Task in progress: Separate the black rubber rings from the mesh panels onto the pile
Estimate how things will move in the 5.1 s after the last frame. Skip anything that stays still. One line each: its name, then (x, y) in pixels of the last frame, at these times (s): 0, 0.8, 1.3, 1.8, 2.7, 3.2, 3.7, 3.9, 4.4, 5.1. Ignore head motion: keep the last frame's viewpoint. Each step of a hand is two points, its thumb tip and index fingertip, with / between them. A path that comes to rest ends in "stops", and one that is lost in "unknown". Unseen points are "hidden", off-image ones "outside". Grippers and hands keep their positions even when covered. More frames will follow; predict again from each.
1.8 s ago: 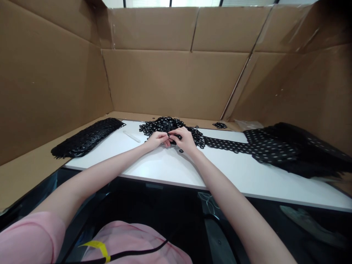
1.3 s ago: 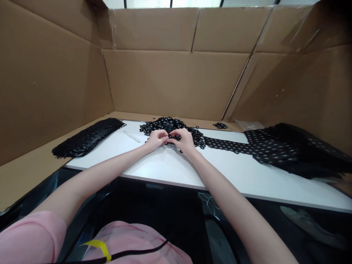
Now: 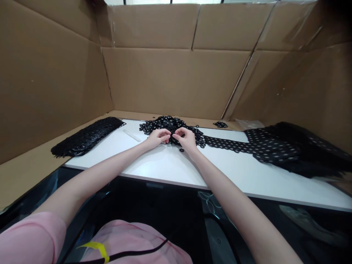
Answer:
right hand: (174, 135)/(176, 136) (172, 137)/(175, 136) (169, 137)/(169, 139) (173, 137)/(168, 137) (167, 138)/(170, 139) (168, 138)/(170, 139) (170, 139)/(172, 140) (169, 140)/(172, 140) (167, 142)/(172, 143) (170, 140)/(169, 140)

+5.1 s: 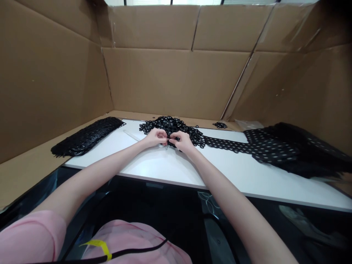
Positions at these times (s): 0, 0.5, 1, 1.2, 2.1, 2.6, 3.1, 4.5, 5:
left hand: (167, 142)/(166, 141) (170, 140)/(168, 140) (171, 138)/(169, 141) (172, 137)/(170, 141) (167, 134)/(165, 137) (167, 130)/(166, 133) (171, 137)/(168, 139) (168, 139)/(166, 141) (169, 138)/(168, 138)
right hand: (170, 141)/(168, 140) (173, 139)/(170, 138) (173, 134)/(174, 140) (172, 133)/(174, 141) (188, 130)/(186, 131) (175, 136)/(173, 134) (169, 138)/(172, 136) (172, 135)/(168, 140) (176, 133)/(172, 136)

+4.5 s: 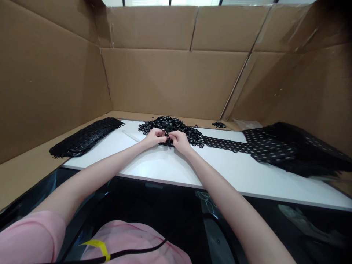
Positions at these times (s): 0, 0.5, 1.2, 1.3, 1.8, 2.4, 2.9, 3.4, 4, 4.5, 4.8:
left hand: (167, 139)/(165, 141) (168, 138)/(167, 138) (172, 143)/(167, 144) (171, 145)/(164, 144) (170, 139)/(166, 140) (170, 139)/(168, 141) (169, 141)/(167, 142) (168, 142)/(166, 142) (166, 140)/(166, 139) (164, 137)/(164, 138) (161, 136)/(161, 136)
right hand: (170, 135)/(167, 140) (174, 133)/(171, 136) (176, 131)/(174, 135) (184, 130)/(180, 133) (177, 130)/(176, 133) (169, 139)/(171, 136) (169, 141)/(167, 139) (169, 140)/(167, 140) (174, 137)/(168, 137) (175, 134)/(171, 134) (186, 127)/(182, 128)

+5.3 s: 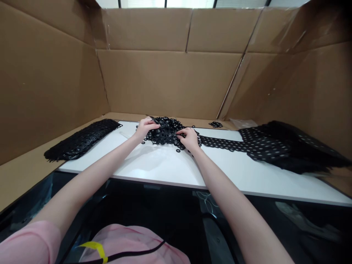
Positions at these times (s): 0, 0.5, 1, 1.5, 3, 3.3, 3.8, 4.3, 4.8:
black rubber mesh panel with open holes: (161, 128) (153, 121) (148, 116) (157, 105) hidden (156, 101) (151, 90) (98, 105) (89, 107)
left hand: (160, 126)/(157, 127) (151, 120)/(148, 123) (140, 112)/(139, 115) (157, 88)/(153, 87) unknown
right hand: (179, 136)/(176, 134) (178, 139)/(176, 136) (178, 139)/(175, 136) (178, 138)/(175, 136) (164, 143)/(162, 144) stops

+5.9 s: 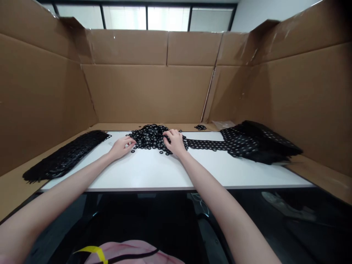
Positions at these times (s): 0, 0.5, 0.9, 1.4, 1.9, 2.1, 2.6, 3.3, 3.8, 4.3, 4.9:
black rubber mesh panel filled with rings: (208, 145) (214, 145) (217, 136) (222, 112) (237, 122) (186, 169) (165, 174) (159, 161) (158, 161) (157, 164) (157, 164)
left hand: (134, 143)/(136, 144) (129, 150)/(133, 150) (131, 147)/(128, 148) (126, 138)/(125, 139) (130, 137)/(129, 135) (140, 157)/(142, 142) (135, 167)/(136, 169) (131, 162)/(132, 165) (129, 161)/(132, 163) (126, 166)/(130, 167) (126, 166)/(130, 166)
right hand: (165, 137)/(163, 135) (193, 144)/(193, 144) (207, 125)/(204, 130) (247, 77)/(242, 91) (205, 73)/(216, 88) (154, 132)/(161, 139) (154, 165)/(152, 159) (167, 166)/(160, 162) (165, 165)/(159, 161) (193, 154)/(191, 150) (183, 148)/(183, 142)

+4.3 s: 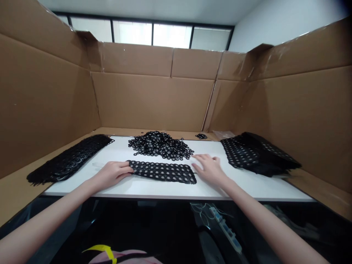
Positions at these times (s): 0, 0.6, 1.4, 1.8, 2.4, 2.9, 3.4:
black rubber mesh panel filled with rings: (162, 172) (162, 172) (163, 171) (162, 172) (162, 171) (162, 172) (151, 174)
left hand: (130, 172)/(134, 173) (130, 172)/(134, 173) (130, 172)/(134, 173) (130, 172)/(133, 173) (130, 172)/(133, 172) (130, 173)/(133, 173) (117, 173)/(122, 175)
right hand: (195, 163)/(193, 158) (185, 157)/(185, 150) (176, 157)/(176, 148) (175, 157)/(175, 147) (186, 158)/(186, 147) (184, 163)/(184, 147) (184, 160)/(184, 148)

